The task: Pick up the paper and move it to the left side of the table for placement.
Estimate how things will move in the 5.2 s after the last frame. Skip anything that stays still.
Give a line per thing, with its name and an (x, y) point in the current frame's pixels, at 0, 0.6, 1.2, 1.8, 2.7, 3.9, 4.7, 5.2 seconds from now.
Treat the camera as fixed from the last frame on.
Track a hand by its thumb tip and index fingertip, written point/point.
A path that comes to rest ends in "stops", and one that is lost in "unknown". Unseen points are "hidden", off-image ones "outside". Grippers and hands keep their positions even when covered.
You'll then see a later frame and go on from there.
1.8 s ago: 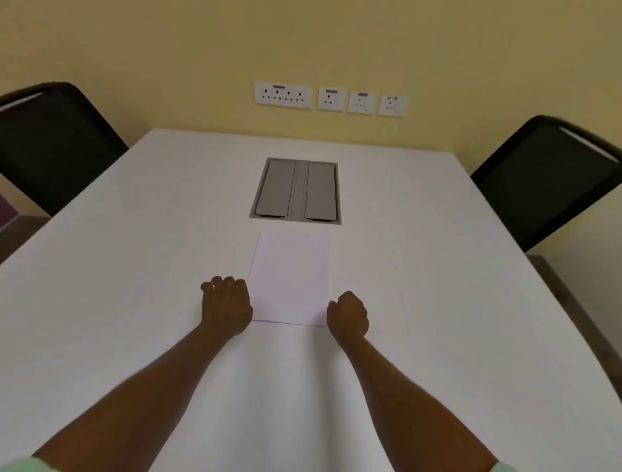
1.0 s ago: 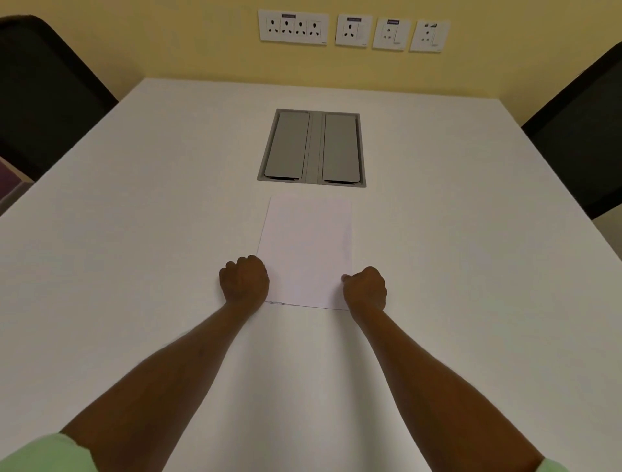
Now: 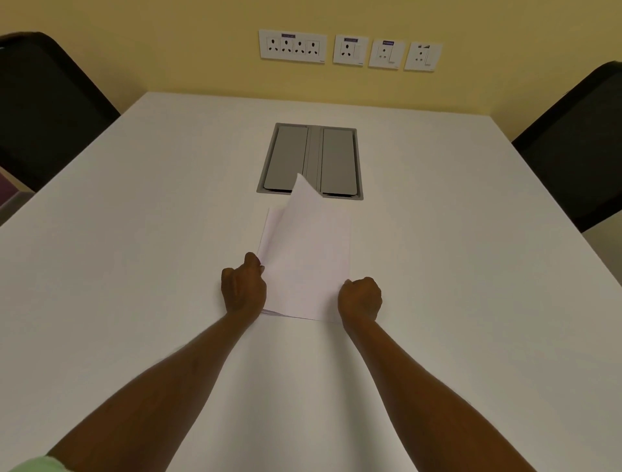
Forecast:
white paper sheet: (306, 255) (322, 230) hidden hidden hidden hidden outside outside
left hand: (250, 270)/(253, 271) (233, 255)/(234, 257) unknown
right hand: (351, 283)/(354, 289) (372, 254)/(369, 252) unknown

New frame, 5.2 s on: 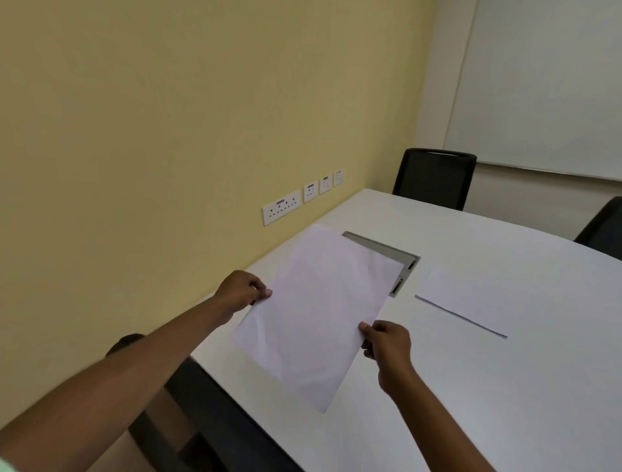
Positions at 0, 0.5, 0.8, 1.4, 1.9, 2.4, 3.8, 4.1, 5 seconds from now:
white paper sheet: (318, 311) (297, 319) (294, 330) (292, 336) (293, 336) (303, 334) stops
left hand: (271, 295)/(263, 298) (270, 306)/(261, 304) (270, 316)/(264, 313) (271, 323)/(265, 318) (272, 324)/(265, 317) (297, 318)/(293, 310) outside outside outside
right hand: (362, 326)/(363, 339) (327, 322)/(326, 326) (328, 337)/(324, 338) (324, 342)/(323, 344) (321, 342)/(327, 346) (331, 323)/(348, 322) unknown

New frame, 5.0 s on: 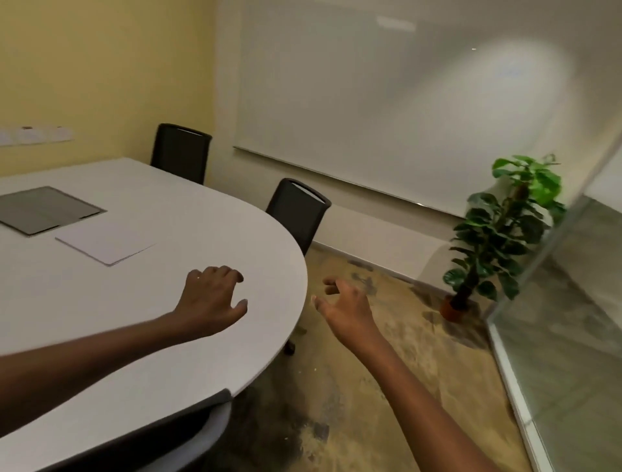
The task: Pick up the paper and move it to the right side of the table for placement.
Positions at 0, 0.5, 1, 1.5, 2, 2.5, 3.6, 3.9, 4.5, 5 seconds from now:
white paper sheet: (105, 240) (105, 240) (105, 240) (105, 240) (105, 240) (115, 243) (108, 276) (124, 311) (122, 352) (122, 363)
left hand: (246, 300)/(236, 284) (262, 248)/(245, 244) (219, 225)/(204, 219) (164, 234)/(149, 240) (97, 249)/(90, 249) (97, 257)/(91, 260) (69, 280)/(70, 276) (77, 316)/(79, 312) (73, 351)/(72, 350) (72, 349)/(64, 351)
right hand: (313, 294)/(324, 277) (301, 235)/(301, 223) (237, 208)/(234, 202) (179, 212)/(175, 211) (147, 228)/(148, 230) (141, 236)/(145, 234) (146, 267)/(153, 262) (157, 298)/(165, 294) (161, 320)/(168, 320) (157, 321)/(168, 325)

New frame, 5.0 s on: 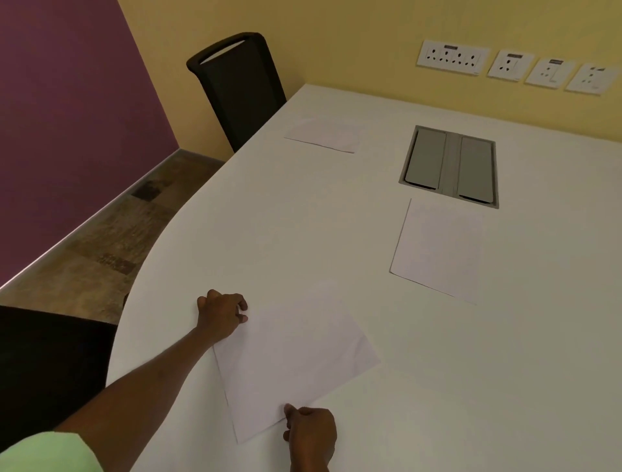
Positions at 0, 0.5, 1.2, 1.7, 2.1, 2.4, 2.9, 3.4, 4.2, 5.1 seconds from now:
white paper sheet: (290, 355) (331, 330) stops
white paper sheet: (438, 248) (438, 248) (438, 248) (446, 247) (454, 235) (481, 221) (539, 212) outside outside outside
left hand: (245, 313)/(244, 307) (310, 260)/(306, 253) (399, 244)/(394, 242) (401, 243)/(396, 243) (406, 231)/(399, 234) (421, 221)/(418, 226) (460, 220)/(458, 224) (610, 350)/(602, 360) outside outside
right hand: (286, 401)/(286, 422) (396, 346)/(394, 358) (480, 272)/(485, 274) (480, 268)/(484, 271) (494, 257)/(495, 255) (534, 253)/(532, 247) (604, 248)/(611, 250) outside outside outside

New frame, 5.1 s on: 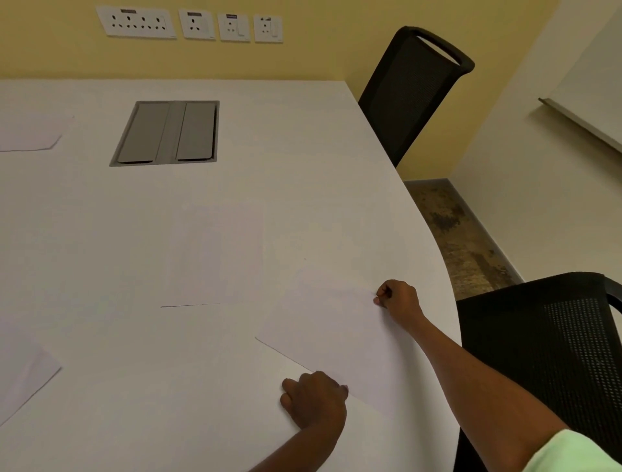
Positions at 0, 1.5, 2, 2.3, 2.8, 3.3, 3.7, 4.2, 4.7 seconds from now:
white paper sheet: (214, 255) (214, 255) (209, 254) (201, 242) (215, 201) (388, 297) hidden hidden outside
left hand: (339, 382)/(329, 389) (170, 253)/(162, 254) (168, 251)/(166, 249) (154, 240)/(158, 239) (133, 197)/(136, 205) (134, 309)/(144, 322) unknown
right hand: (384, 305)/(382, 302) (252, 240)/(268, 238) (250, 245)/(251, 245) (251, 236)/(249, 237) (286, 197)/(293, 193) (503, 217)/(509, 215) unknown

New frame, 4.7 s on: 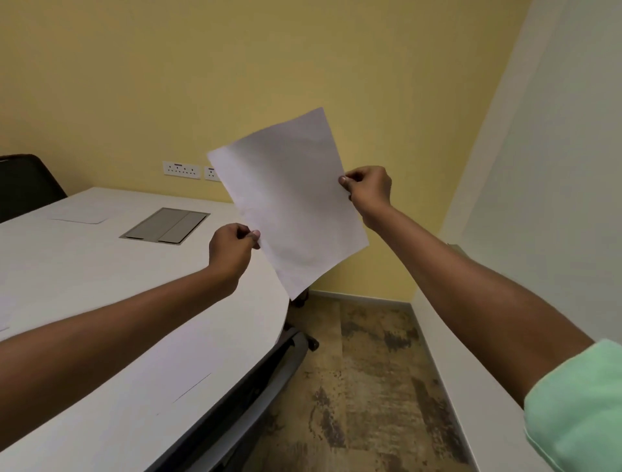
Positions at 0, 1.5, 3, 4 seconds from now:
white paper sheet: (291, 200) (267, 190) (263, 239) (264, 238)
left hand: (256, 231)/(258, 241) (262, 204)/(266, 209) (257, 245)/(258, 249) (264, 243)/(258, 248)
right hand: (341, 178)/(342, 180) (271, 177)/(275, 179) (264, 228)/(264, 228) (266, 230)/(266, 229)

